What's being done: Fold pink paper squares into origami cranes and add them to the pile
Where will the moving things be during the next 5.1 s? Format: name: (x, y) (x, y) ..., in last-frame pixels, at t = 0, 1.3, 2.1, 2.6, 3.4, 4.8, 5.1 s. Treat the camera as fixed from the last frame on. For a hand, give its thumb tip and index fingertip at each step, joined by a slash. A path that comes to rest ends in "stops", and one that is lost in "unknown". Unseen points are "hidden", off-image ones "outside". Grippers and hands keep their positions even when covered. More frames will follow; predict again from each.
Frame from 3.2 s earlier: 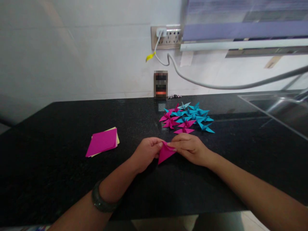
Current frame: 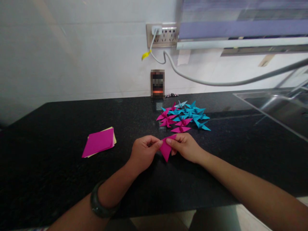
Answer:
folded pink origami paper: (166, 147) (163, 143) (169, 142) (172, 148) (171, 142) (164, 147) (163, 142)
left hand: (162, 143)/(162, 146) (161, 137)/(160, 142) (164, 140)/(163, 142) (167, 144)/(166, 152) (170, 150)/(168, 154) (166, 143)/(166, 144) (163, 139)/(164, 140)
right hand: (165, 141)/(166, 148) (167, 148)/(165, 146) (167, 145)/(168, 144) (172, 146)/(167, 143) (167, 148)/(169, 144) (167, 143)/(170, 147) (167, 144)/(172, 140)

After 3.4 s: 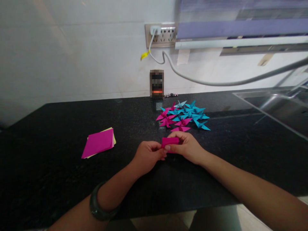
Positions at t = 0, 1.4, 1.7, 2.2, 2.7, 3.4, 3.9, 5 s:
folded pink origami paper: (170, 142) (163, 147) (162, 142) (164, 142) (163, 146) (163, 149) (163, 147) (161, 141)
left hand: (170, 150)/(167, 155) (165, 144)/(166, 144) (162, 139)/(163, 140) (161, 138)/(164, 138) (160, 139)/(164, 141) (163, 140)/(163, 145) (161, 140)/(163, 144) (160, 136)/(163, 141)
right hand: (166, 148)/(169, 144) (166, 143)/(169, 147) (166, 144)/(171, 140) (170, 139)/(169, 138) (171, 148)/(161, 142) (167, 146)/(166, 149) (164, 145)/(168, 149) (164, 154)/(165, 141)

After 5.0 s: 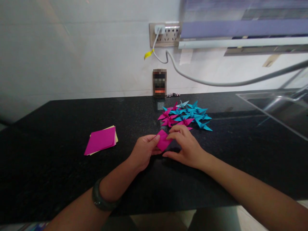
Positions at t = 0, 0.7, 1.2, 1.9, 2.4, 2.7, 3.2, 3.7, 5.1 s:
folded pink origami paper: (163, 141) (165, 137) (165, 140) (167, 142) (166, 141) (166, 145) (166, 139) (165, 140) (163, 147)
left hand: (162, 135)/(165, 140) (165, 140)/(169, 139) (170, 143)/(171, 145) (170, 144)/(171, 148) (163, 138)/(164, 142) (162, 139)/(162, 144) (167, 139)/(168, 139) (164, 138)/(165, 137) (165, 139)/(167, 141)
right hand: (166, 153)/(167, 140) (172, 136)/(171, 139) (171, 138)/(170, 142) (165, 143)/(172, 145) (165, 145)/(170, 147) (163, 150)/(166, 153) (171, 144)/(166, 142) (168, 139)/(170, 137) (167, 146)/(167, 142)

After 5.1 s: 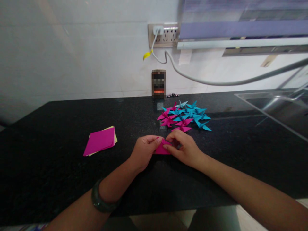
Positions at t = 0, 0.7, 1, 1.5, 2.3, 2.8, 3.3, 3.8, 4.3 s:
left hand: (164, 139)/(166, 141) (160, 134)/(162, 141) (161, 136)/(166, 135) (161, 136)/(164, 138) (163, 138)/(165, 137) (164, 138)/(165, 138) (165, 139)/(164, 140) (163, 137)/(163, 139) (164, 142)/(164, 142)
right hand: (166, 146)/(166, 143) (165, 144)/(166, 149) (167, 140)/(169, 144) (165, 142)/(168, 147) (166, 141)/(168, 144) (165, 142)/(168, 146) (164, 147)/(170, 152) (164, 147)/(171, 152) (163, 148)/(168, 152)

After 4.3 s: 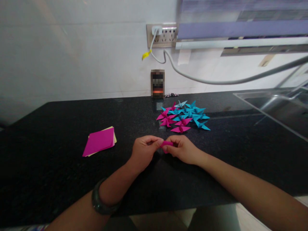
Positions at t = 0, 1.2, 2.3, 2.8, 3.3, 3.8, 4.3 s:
folded pink origami paper: (167, 144) (165, 145) (166, 146) (166, 147) (166, 149) (165, 145) (168, 138)
right hand: (163, 148)/(168, 151) (165, 144)/(165, 142) (166, 144)/(166, 141) (165, 146)/(167, 146) (167, 145)/(169, 148) (168, 139)/(171, 145) (172, 133)/(171, 138)

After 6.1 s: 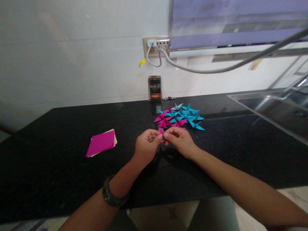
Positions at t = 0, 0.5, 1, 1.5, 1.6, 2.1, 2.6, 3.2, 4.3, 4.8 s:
left hand: (163, 135)/(160, 136) (164, 136)/(161, 135) (162, 138)/(162, 142) (161, 134)/(162, 140) (162, 136)/(162, 137) (161, 134)/(160, 139) (159, 134)/(159, 138) (162, 137)/(159, 133) (161, 134)/(162, 132) (165, 138)/(162, 130)

